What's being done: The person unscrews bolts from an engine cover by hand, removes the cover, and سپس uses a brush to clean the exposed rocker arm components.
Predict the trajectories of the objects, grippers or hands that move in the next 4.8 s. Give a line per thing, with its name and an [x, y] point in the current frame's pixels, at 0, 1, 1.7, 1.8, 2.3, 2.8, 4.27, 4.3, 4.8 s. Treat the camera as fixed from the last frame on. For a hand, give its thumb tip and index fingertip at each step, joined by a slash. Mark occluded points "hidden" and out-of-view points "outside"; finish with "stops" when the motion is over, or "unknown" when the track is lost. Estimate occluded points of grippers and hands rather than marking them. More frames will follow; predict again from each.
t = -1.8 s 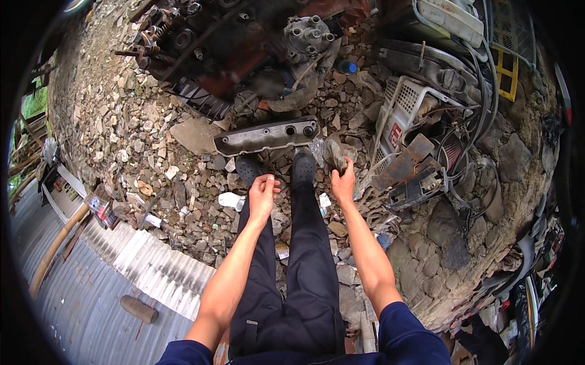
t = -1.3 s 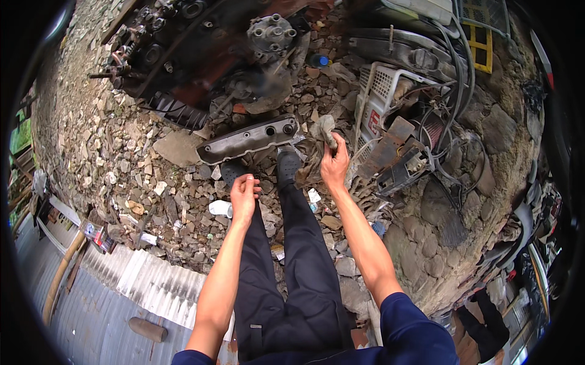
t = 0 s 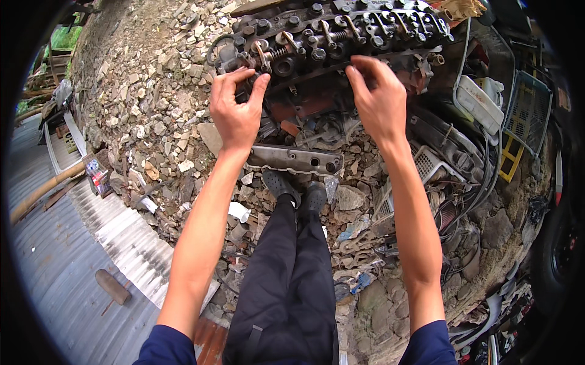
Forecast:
left hand: [265, 76]/[250, 71] [279, 73]/[239, 45] [285, 76]/[256, 43] [285, 75]/[256, 42] [290, 66]/[257, 47] [258, 37]/[257, 33] [253, 53]/[257, 41] [251, 54]/[256, 41] [247, 55]/[255, 44]
right hand: [353, 71]/[356, 65] [335, 51]/[344, 49] [334, 46]/[340, 52] [333, 46]/[339, 50] [334, 45]/[343, 50] [333, 47]/[342, 51] [338, 37]/[343, 73] [337, 37]/[345, 71] [323, 28]/[333, 37]

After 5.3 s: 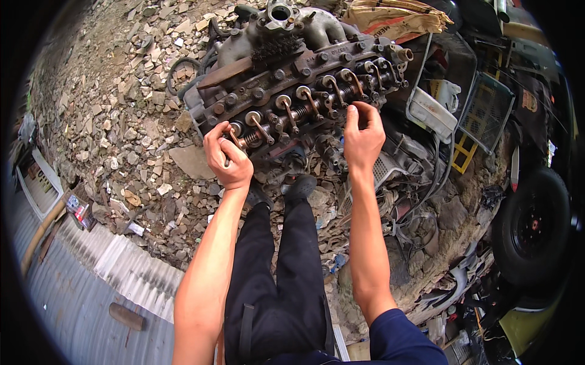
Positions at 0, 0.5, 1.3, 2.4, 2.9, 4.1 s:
wooden-handled wire brush: [250, 62] [250, 62] [250, 57] [386, 160] [359, 97] [370, 139]
left hand: [220, 137]/[225, 123] [211, 139]/[213, 125] [232, 74]/[220, 59] [333, 128]/[320, 104] [322, 112]/[309, 79] [325, 117]/[329, 82]
right hand: [348, 107]/[351, 105] [340, 104]/[341, 102] [340, 98]/[340, 100] [368, 168]/[366, 162] [355, 129]/[365, 105] [370, 170]/[382, 149]

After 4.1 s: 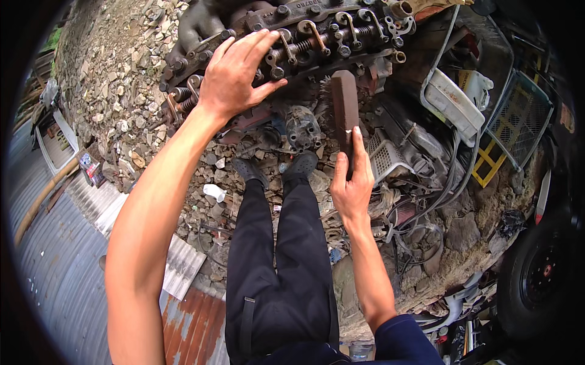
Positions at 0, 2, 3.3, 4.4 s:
wooden-handled wire brush: [345, 111] [410, 107] [362, 85] [229, 148]
right hand: [341, 153]/[359, 126] [398, 124]/[412, 117] [347, 107]/[356, 105] [215, 160]/[233, 151]

